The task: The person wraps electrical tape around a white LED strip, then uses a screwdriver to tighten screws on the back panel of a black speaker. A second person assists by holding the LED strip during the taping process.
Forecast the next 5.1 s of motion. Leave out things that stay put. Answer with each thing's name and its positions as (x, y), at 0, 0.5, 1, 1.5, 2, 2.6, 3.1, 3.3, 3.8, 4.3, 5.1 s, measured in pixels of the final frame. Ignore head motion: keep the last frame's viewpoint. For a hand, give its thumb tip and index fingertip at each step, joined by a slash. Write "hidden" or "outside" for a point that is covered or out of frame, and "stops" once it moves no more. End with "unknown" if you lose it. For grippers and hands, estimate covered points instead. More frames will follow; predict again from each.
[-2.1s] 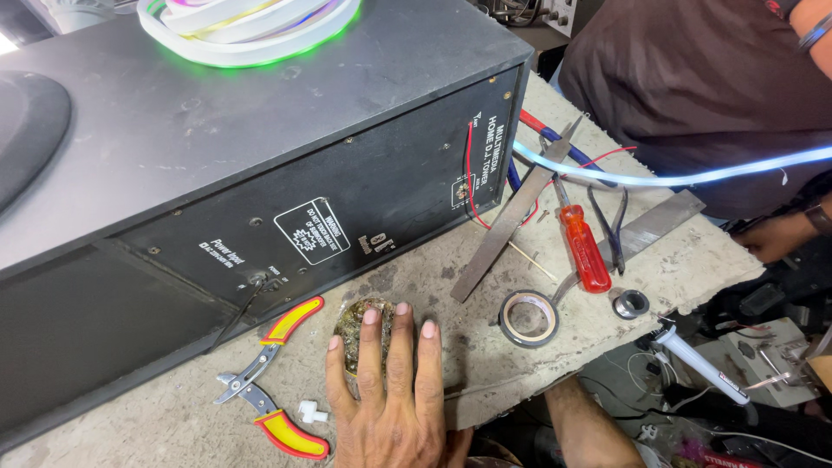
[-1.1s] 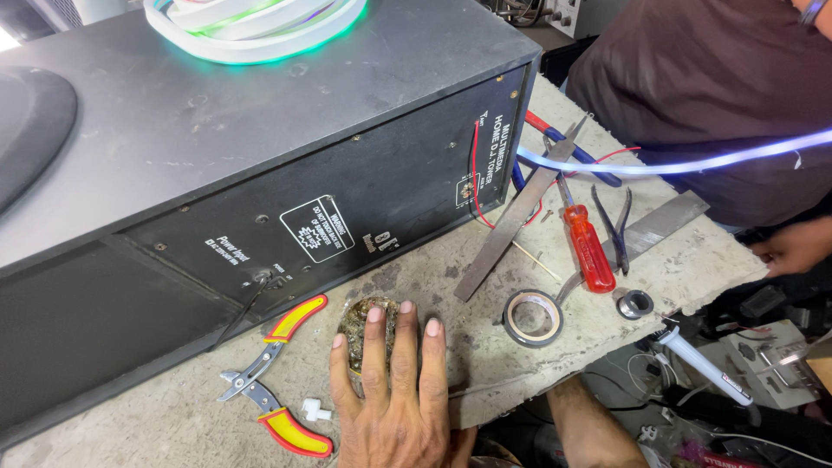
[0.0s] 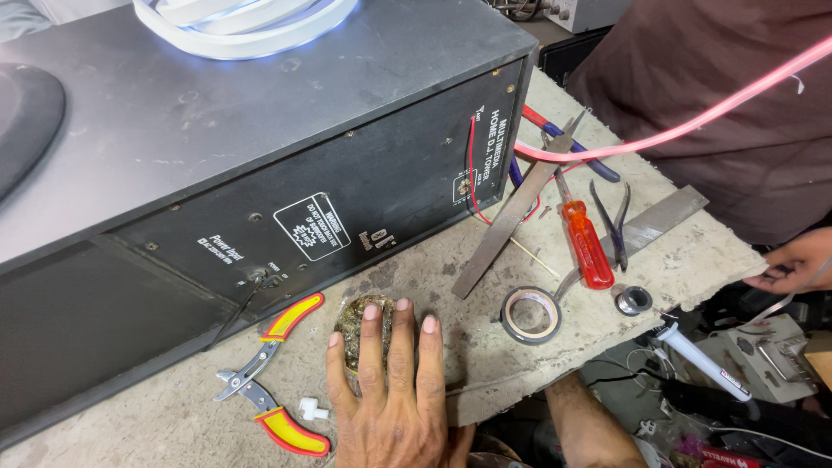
left hand: (470, 421)/(426, 322) (470, 423)/(428, 321) (469, 423)/(427, 320) (470, 424)/(427, 321) (469, 423)/(427, 320) (471, 425)/(423, 321) (472, 422)/(420, 320) (473, 421)/(419, 316) (478, 406)/(411, 329) (463, 410)/(404, 342) (469, 417)/(419, 312)
right hand: (548, 285)/(529, 275) (549, 284)/(529, 274) (550, 283)/(528, 273) (551, 285)/(528, 273) (551, 283)/(527, 271) (552, 283)/(525, 270) (548, 276)/(519, 263) (549, 276)/(519, 261) (573, 290)/(536, 265) (547, 315)/(541, 318) outside

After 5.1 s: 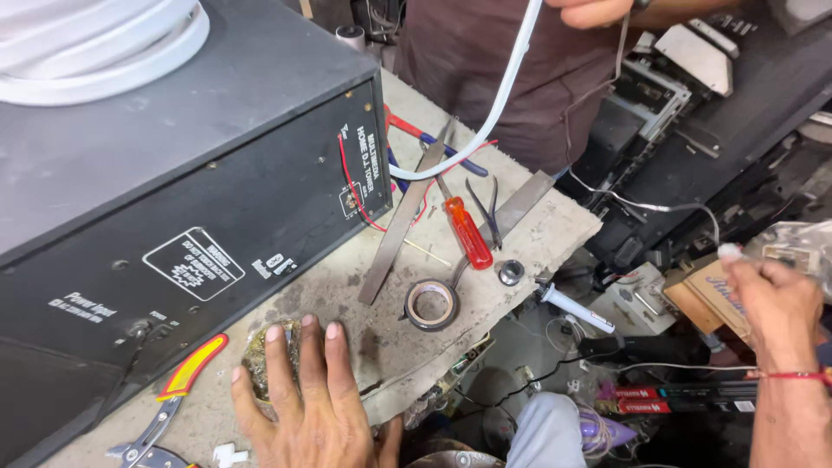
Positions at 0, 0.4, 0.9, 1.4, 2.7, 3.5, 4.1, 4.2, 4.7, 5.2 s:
yellow and red wire stripper: (159, 429) (159, 429) (159, 429) (159, 429) (159, 429) (159, 429) (159, 429) (159, 429) (151, 440) (356, 307)
round yellow tin of soldering flux: (279, 358) (279, 358) (279, 358) (279, 358) (295, 336) (304, 327) outside outside outside outside
white plug with thin cord: (729, 254) (678, 60) (672, 40) hidden hidden hidden hidden hidden hidden hidden
left hand: (395, 417)/(324, 327) (401, 412)/(324, 320) (400, 409)/(324, 311) (402, 443)/(345, 384) (221, 440)/(209, 427) outside outside outside outside outside
right hand: (724, 258)/(727, 270) (673, 59)/(686, 55) (669, 40)/(673, 43) (614, 109)/(618, 108) (290, 366)/(304, 288) (302, 352)/(307, 280) outside outside outside/(193, 453) (433, 346)/(427, 333)

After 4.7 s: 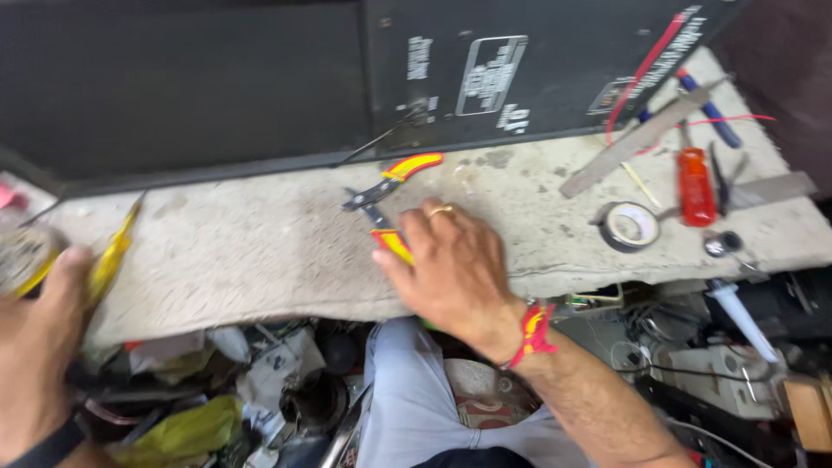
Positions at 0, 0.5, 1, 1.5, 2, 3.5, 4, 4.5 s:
red-handled screwdriver: (694, 179) (694, 179) (694, 179) (694, 179) (694, 179) (694, 179) (722, 160) outside
yellow and red wire stripper: (381, 202) (583, 194) (668, 155) stops
black power cord: (367, 144) (367, 144) (378, 133) (381, 125) (377, 131) (164, 238) stops
left hand: (84, 263)/(61, 271) (142, 235)/(118, 235) (333, 161)/(345, 152) (347, 181)/(350, 150) (358, 156)/(360, 153) (320, 381)/(316, 357) unknown
right hand: (373, 251)/(403, 229) (644, 263)/(647, 249) (701, 177)/(725, 171) (387, 0)/outside outside (767, 128)/(784, 128) (714, 198)/(761, 159) outside

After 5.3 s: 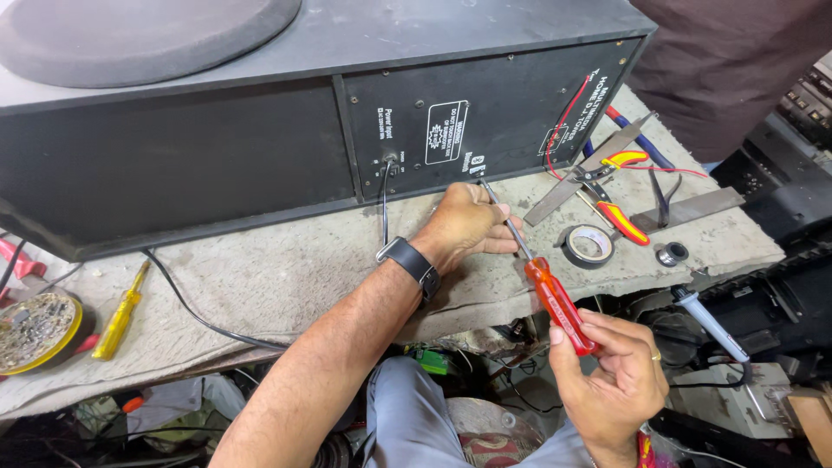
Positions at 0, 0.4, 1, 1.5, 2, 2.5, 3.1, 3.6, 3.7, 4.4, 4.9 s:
red-handled screwdriver: (549, 289) (545, 281) (545, 274) (537, 292) (541, 300) (533, 295) (535, 289) (535, 292) stops
left hand: (504, 207)/(507, 212) (500, 203)/(503, 206) (499, 200)/(505, 197) (515, 263)/(518, 249) (510, 266)/(508, 254) (504, 259)/(504, 250) (500, 254)/(514, 237) (504, 262)/(515, 245) (504, 263)/(507, 249) (501, 258)/(505, 247) (502, 261)/(514, 245)
right hand: (560, 329)/(590, 324) (556, 320)/(585, 313) (563, 276)/(531, 268) (541, 319)/(559, 286) (548, 340)/(555, 308) (536, 334)/(555, 293) (540, 328)/(545, 298) (538, 334)/(549, 297) (535, 339)/(559, 301) (529, 339)/(562, 297) (538, 331)/(554, 298)

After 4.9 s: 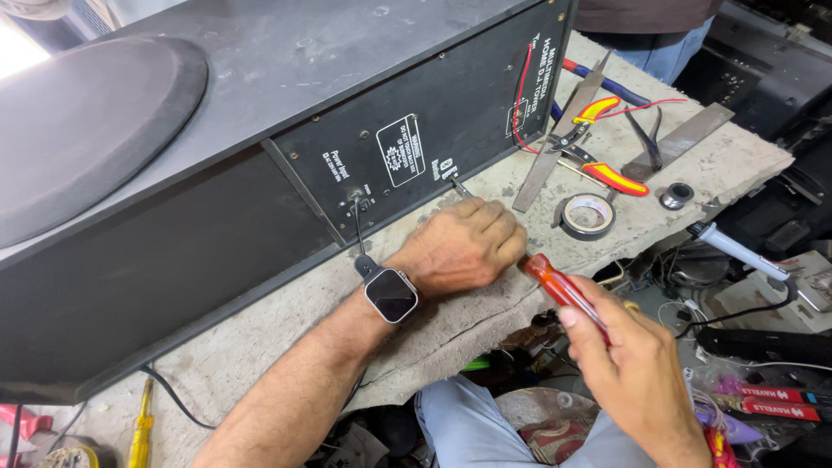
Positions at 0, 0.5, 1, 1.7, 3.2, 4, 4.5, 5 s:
red-handled screwdriver: (550, 278) (554, 281) (553, 279) (557, 275) (587, 169) (616, 147) (601, 132) (614, 151)
left hand: (505, 256)/(511, 235) (510, 256)/(515, 237) (508, 255)/(516, 234) (508, 253)/(518, 229) (482, 100)/(480, 59) (471, 173)/(471, 160) (444, 227)/(457, 211) (553, 107)/(547, 90)
right hand: (565, 314)/(570, 274) (564, 318)/(584, 270) (574, 311)/(578, 273) (569, 306)/(579, 269) (595, 199)/(614, 168) (629, 149)/(602, 124) (603, 150)/(595, 126) (652, 182)/(676, 118)

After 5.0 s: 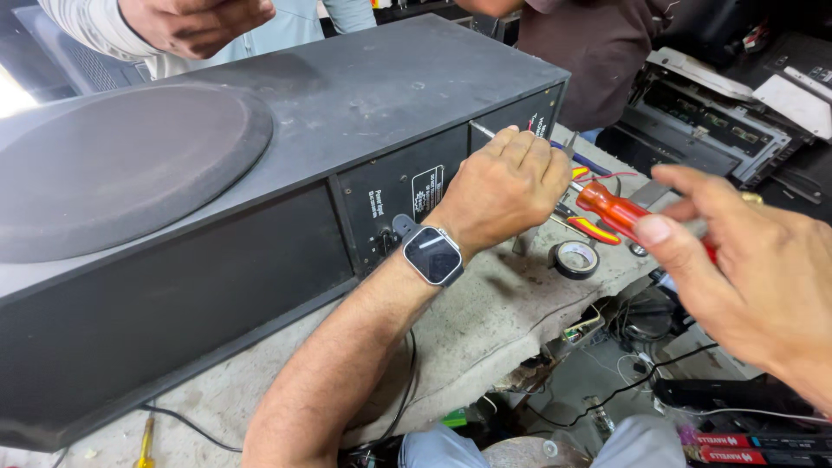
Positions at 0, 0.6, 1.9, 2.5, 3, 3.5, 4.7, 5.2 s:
red-handled screwdriver: (606, 205) (598, 215) (606, 233) (603, 246) (594, 248) (659, 277) (545, 285) (563, 291)
left hand: (556, 171)/(551, 159) (553, 186)/(553, 164) (548, 198)/(555, 176) (551, 199)/(551, 183) (523, 174)/(527, 157) (466, 140)/(469, 131) (438, 300)/(441, 290) (444, 291)/(441, 282)
right hand: (639, 227)/(649, 184) (636, 263)/(637, 214) (625, 271)/(633, 242) (613, 282)/(637, 231) (603, 271)/(616, 233) (658, 289)/(675, 272) (563, 304)/(556, 288) (600, 354)/(613, 339)

